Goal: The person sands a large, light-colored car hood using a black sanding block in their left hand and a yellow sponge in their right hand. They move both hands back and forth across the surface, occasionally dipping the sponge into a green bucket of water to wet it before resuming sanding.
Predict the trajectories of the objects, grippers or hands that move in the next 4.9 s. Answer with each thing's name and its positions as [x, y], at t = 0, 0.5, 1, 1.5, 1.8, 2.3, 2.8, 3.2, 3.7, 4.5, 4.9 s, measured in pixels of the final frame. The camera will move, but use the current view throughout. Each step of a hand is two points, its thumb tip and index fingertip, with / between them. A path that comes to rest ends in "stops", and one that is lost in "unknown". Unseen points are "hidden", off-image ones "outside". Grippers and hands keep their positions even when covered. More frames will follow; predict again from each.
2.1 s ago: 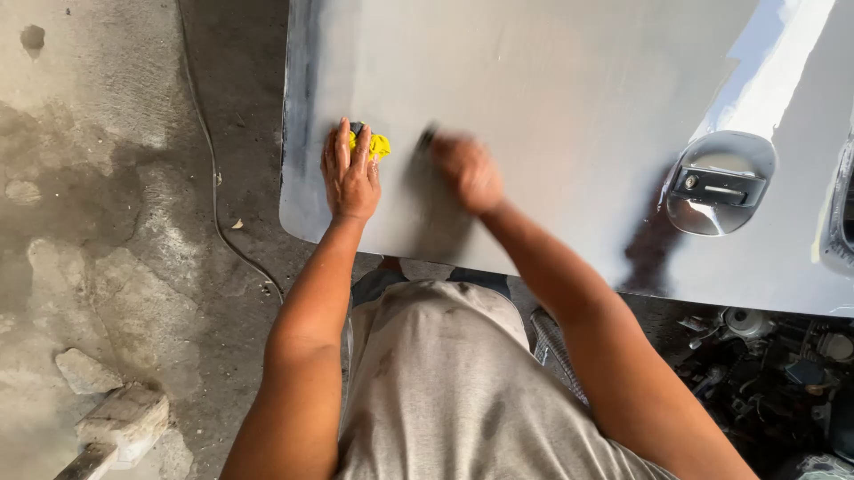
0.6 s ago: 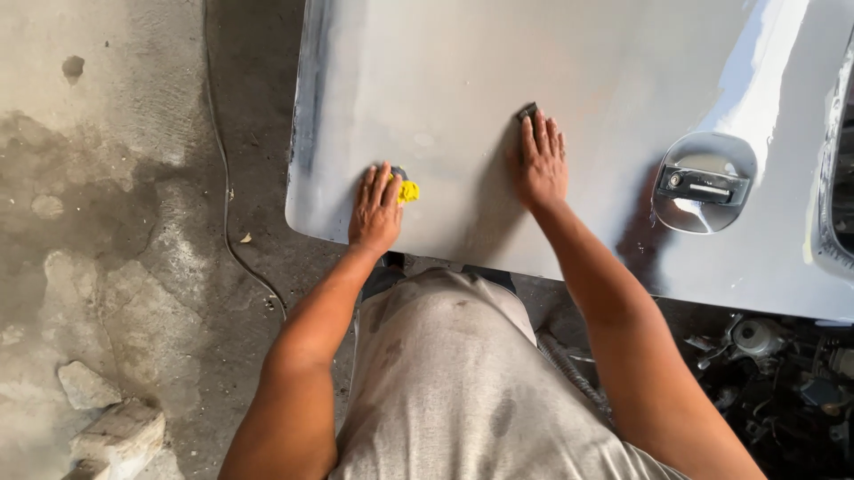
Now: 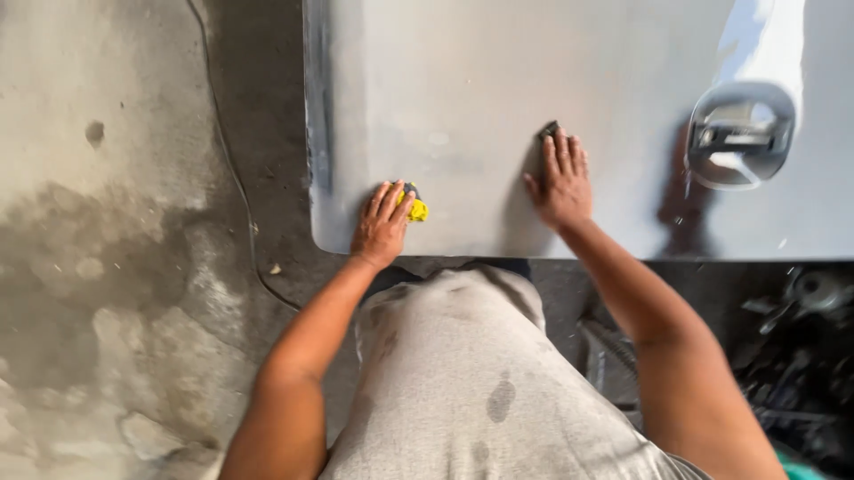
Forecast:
black sanding block: [550, 131] [559, 116] [547, 171] [526, 184] [480, 126] [519, 203] [553, 232] [404, 181] [402, 190] [539, 165] [472, 243]
yellow and gray sponge cloth: [411, 204] [401, 195] [409, 199] [408, 206] [406, 208] [395, 197] [400, 197] [377, 196] [366, 194] [388, 189] [440, 186]
left hand: [406, 221]/[412, 193] [400, 214]/[395, 183] [406, 220]/[401, 189] [407, 222]/[400, 192] [404, 223]/[397, 194] [394, 212]/[385, 185] [398, 214]/[391, 186] [381, 208]/[366, 185] [371, 208]/[353, 188] [396, 204]/[382, 177] [442, 202]/[437, 171]
right hand: [522, 176]/[541, 139] [531, 156]/[552, 122] [534, 211]/[551, 174] [531, 223]/[531, 187] [477, 166]/[482, 130] [524, 246]/[523, 206] [557, 276]/[553, 238] [418, 221]/[420, 176] [432, 223]/[411, 196] [543, 208]/[542, 169] [493, 277]/[483, 243]

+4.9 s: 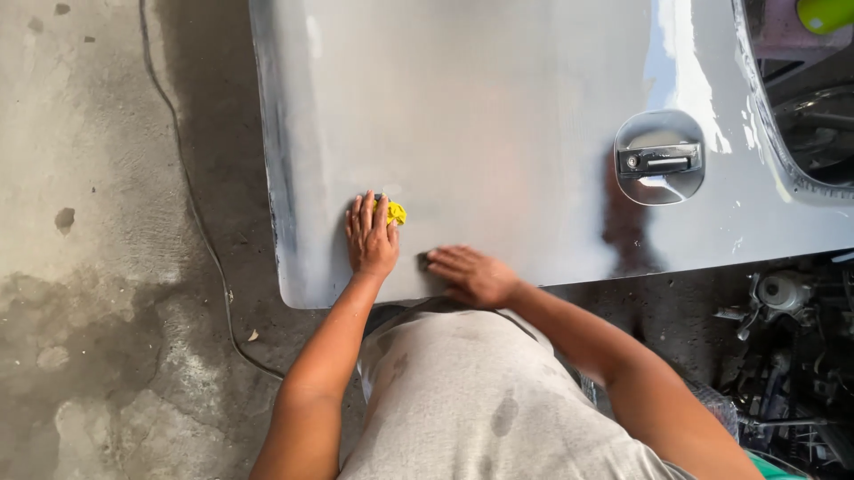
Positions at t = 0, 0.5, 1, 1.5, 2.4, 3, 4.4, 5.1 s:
black sanding block: [426, 260] [423, 255] [427, 247] [419, 263] [536, 74] [488, 74] [469, 129] [382, 83]
yellow and gray sponge cloth: [388, 211] [424, 174] [429, 169] [427, 173] [426, 170] [434, 173] [552, 121] [550, 127]
left hand: [393, 225]/[383, 197] [426, 187]/[419, 156] [432, 182]/[425, 150] [428, 186]/[423, 155] [427, 185]/[420, 152] [435, 190]/[429, 155] [484, 183]/[470, 137] [427, 125]/[394, 90]
right hand: [449, 289]/[436, 258] [446, 284]/[431, 254] [450, 282]/[434, 249] [446, 276]/[433, 250] [513, 113]/[532, 83] [477, 116]/[482, 89] [517, 135]/[535, 109] [518, 137]/[537, 111]

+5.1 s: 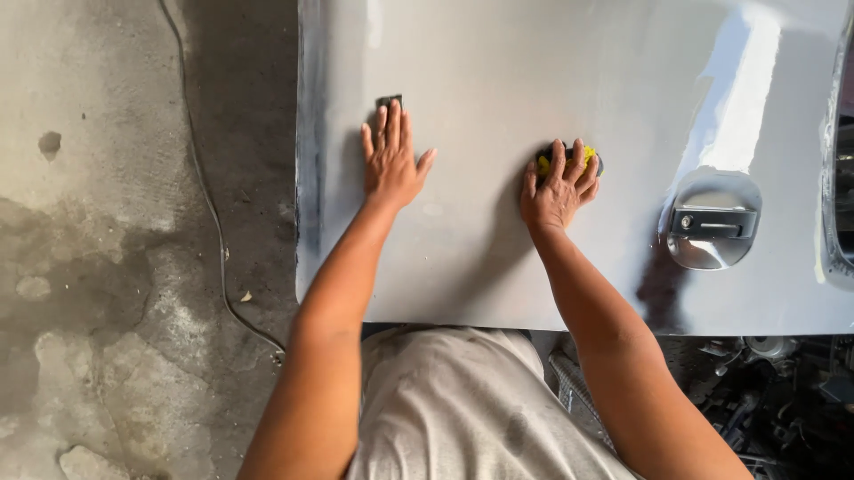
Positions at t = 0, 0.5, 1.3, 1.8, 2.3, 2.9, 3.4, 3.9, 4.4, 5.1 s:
black sanding block: [388, 104] [378, 105] [512, 141] [464, 185] [464, 189] [381, 222] [436, 157] [472, 96] [455, 129] [478, 139]
yellow and gray sponge cloth: [568, 160] [569, 157] [572, 157] [567, 162] [564, 162] [565, 166] [568, 184] [555, 201] [543, 196] [551, 213]
left hand: [433, 150]/[401, 110] [425, 154]/[395, 113] [506, 197]/[510, 151] [477, 239]/[463, 191] [486, 248]/[472, 198] [409, 265]/[388, 222] [451, 217]/[443, 168] [483, 157]/[479, 106] [458, 186]/[460, 136] [473, 200]/[480, 149]
right hand: [532, 168]/[556, 141] [531, 168]/[556, 141] [539, 164]/[557, 142] [536, 168]/[557, 145] [532, 167]/[552, 144] [531, 170]/[553, 148] [536, 194]/[561, 167] [518, 213]/[541, 186] [508, 206]/[531, 180] [525, 218]/[547, 197]

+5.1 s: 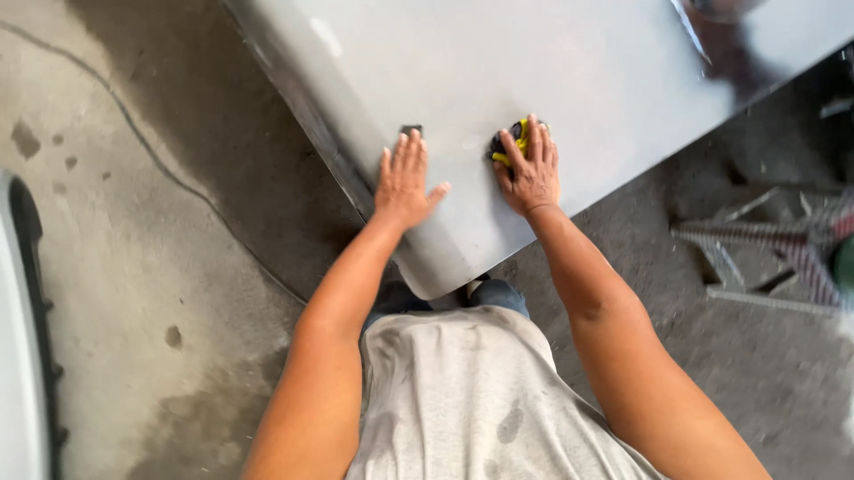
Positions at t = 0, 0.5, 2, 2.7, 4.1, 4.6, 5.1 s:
black sanding block: [411, 133] [393, 38] [430, 120] outside [429, 124] [423, 114] [427, 116]
yellow and gray sponge cloth: [518, 141] [531, 182] [458, 136] [488, 142] [478, 157] stops
left hand: [445, 182]/[420, 138] [424, 99]/[407, 53] [397, 162]/[424, 124] [357, 44]/outside [390, 165]/[427, 135] [382, 155]/[419, 123] [381, 155]/[423, 122]
right hand: [500, 163]/[504, 131] [511, 198]/[526, 171] [441, 140]/[467, 125] [471, 139]/[500, 130] [462, 158]/[491, 148] stops

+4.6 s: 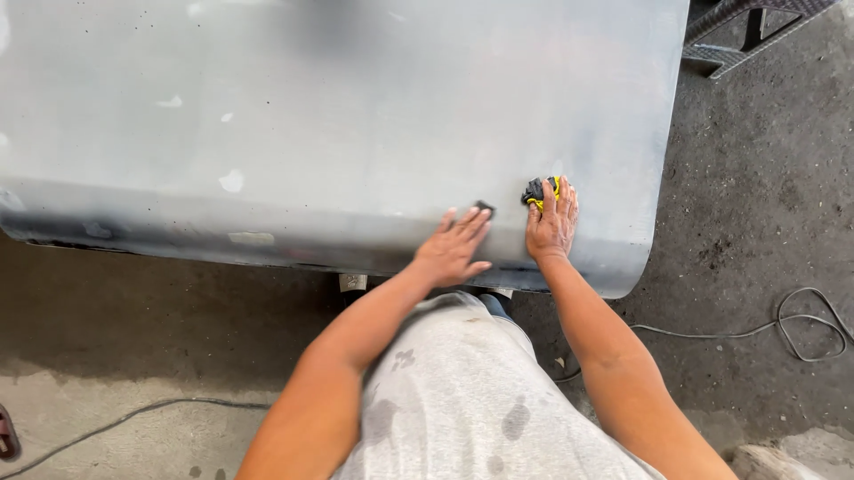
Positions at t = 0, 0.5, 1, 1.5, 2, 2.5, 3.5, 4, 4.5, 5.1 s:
black sanding block: [483, 211] [486, 209] [498, 190] [488, 146] [432, 162] [384, 181] [348, 195] [331, 179] [353, 183] [327, 187]
yellow and gray sponge cloth: [543, 193] [544, 194] [546, 196] [544, 193] [545, 195] [546, 194] [545, 195] [544, 192] [541, 193] [376, 196]
left hand: [489, 264]/[485, 218] [487, 265]/[486, 214] [498, 248]/[496, 199] [506, 205]/[494, 156] [465, 212]/[440, 167] [426, 224]/[394, 186] [398, 228]/[365, 197] [383, 210]/[346, 183] [406, 225]/[378, 186] [367, 222]/[339, 195]
right hand: [532, 204]/[546, 179] [535, 207]/[548, 181] [535, 208]/[548, 182] [533, 209]/[546, 182] [535, 208]/[548, 183] [535, 207]/[549, 182] [534, 207]/[548, 181] [534, 207]/[547, 182] [533, 207]/[546, 181] [389, 209]/[371, 194]

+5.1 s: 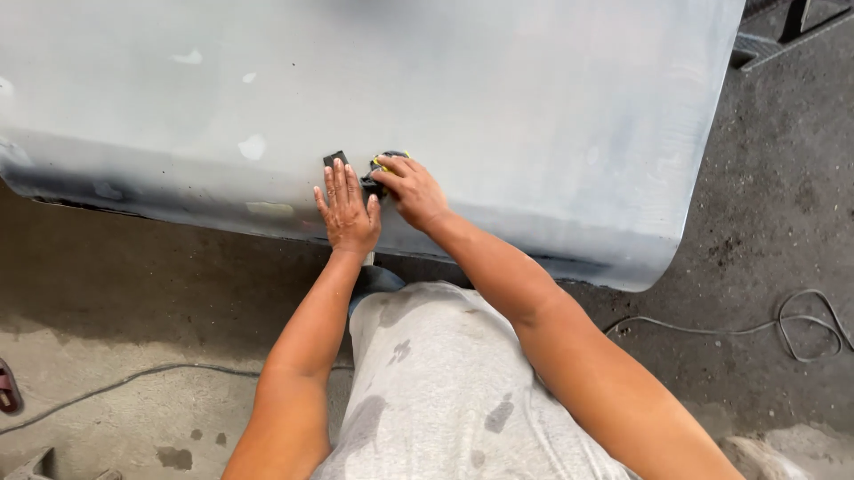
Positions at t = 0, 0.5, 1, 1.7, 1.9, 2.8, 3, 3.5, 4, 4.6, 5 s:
black sanding block: [335, 160] [509, 191] [492, 161] [503, 152] [405, 90] [521, 122] [404, 49] [417, 35] [484, 67] [409, 115] [511, 186]
yellow and gray sponge cloth: [384, 172] [605, 189] [578, 183] [581, 187] [582, 187] [582, 187] [586, 186] [585, 188] [583, 189] [579, 186] [576, 186]
left hand: [374, 199]/[347, 169] [510, 247]/[511, 204] [507, 221]/[497, 170] [497, 206]/[503, 160] [456, 137]/[423, 98] [516, 180]/[522, 129] [458, 92]/[424, 53] [458, 80]/[430, 39] [500, 122]/[490, 76] [440, 162]/[414, 121] [509, 237]/[507, 189]
right hand: [397, 186]/[380, 169] [593, 195]/[618, 178] [544, 195]/[580, 171] [557, 196]/[579, 174] [557, 197]/[579, 175] [560, 198]/[581, 176] [562, 197]/[583, 175] [562, 199]/[582, 178] [561, 199]/[580, 177] stops

